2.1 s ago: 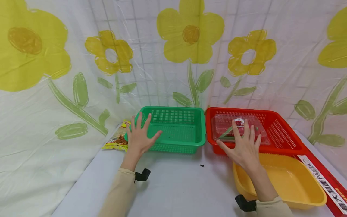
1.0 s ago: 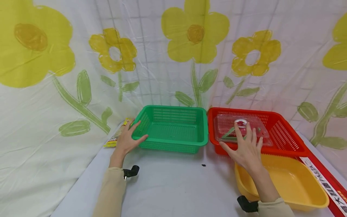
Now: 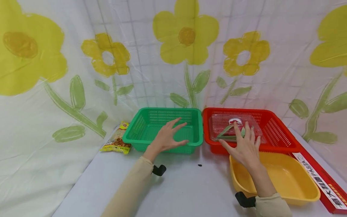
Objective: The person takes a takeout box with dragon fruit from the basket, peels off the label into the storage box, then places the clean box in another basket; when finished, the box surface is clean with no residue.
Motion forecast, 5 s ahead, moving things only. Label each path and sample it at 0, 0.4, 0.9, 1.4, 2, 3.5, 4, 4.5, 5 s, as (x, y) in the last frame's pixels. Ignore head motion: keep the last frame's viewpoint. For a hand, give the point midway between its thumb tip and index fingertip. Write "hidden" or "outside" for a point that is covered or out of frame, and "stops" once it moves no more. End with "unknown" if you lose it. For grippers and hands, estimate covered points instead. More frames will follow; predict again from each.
clear plastic box with dragon fruit: (236, 128) (236, 128) (236, 128) (236, 128) (236, 128) (236, 129) (238, 128) (248, 125) (250, 116)
round red and white label: (235, 121) (235, 121) (235, 121) (235, 121) (235, 121) (235, 123) (234, 122) (245, 113) (251, 104)
left hand: (184, 132) (208, 137) stops

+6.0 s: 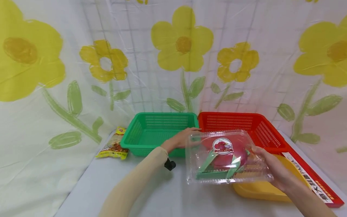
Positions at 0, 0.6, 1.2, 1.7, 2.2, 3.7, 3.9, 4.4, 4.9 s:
clear plastic box with dragon fruit: (227, 157) (213, 175) (201, 176) stops
round red and white label: (223, 146) (205, 166) (197, 167) (200, 167) stops
left hand: (201, 138) (200, 139) (199, 139) (199, 139) (196, 133) (181, 175) stops
right hand: (249, 148) (231, 162) (221, 165) (222, 163) (220, 156) (205, 166) (201, 166) (201, 164) (203, 163)

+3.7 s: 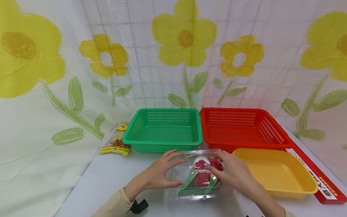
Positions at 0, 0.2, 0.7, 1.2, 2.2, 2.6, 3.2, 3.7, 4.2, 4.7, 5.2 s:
round red and white label: (202, 164) (202, 164) (202, 165) (203, 163) (222, 149) (236, 144) (258, 142) (274, 147) (278, 158) (277, 166) (274, 171)
right hand: (207, 163) (203, 163) (203, 161) (205, 160) (225, 146) (240, 141) (262, 140) (276, 145) (281, 154) (279, 161) (281, 158)

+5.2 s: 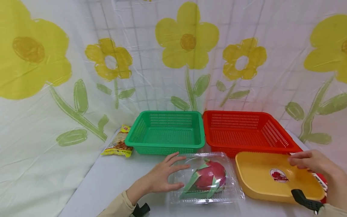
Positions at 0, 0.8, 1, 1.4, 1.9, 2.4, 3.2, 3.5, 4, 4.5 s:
clear plastic box with dragon fruit: (205, 178) (205, 178) (205, 178) (205, 178) (209, 178) (207, 177) (193, 184) (187, 177) (174, 135) (172, 115)
left hand: (185, 176) (180, 173) (177, 169) (175, 177) (176, 170) (174, 170) (164, 170) (157, 160) (144, 123) (148, 104)
right hand: (286, 161) (221, 132) (208, 134) (201, 137) stops

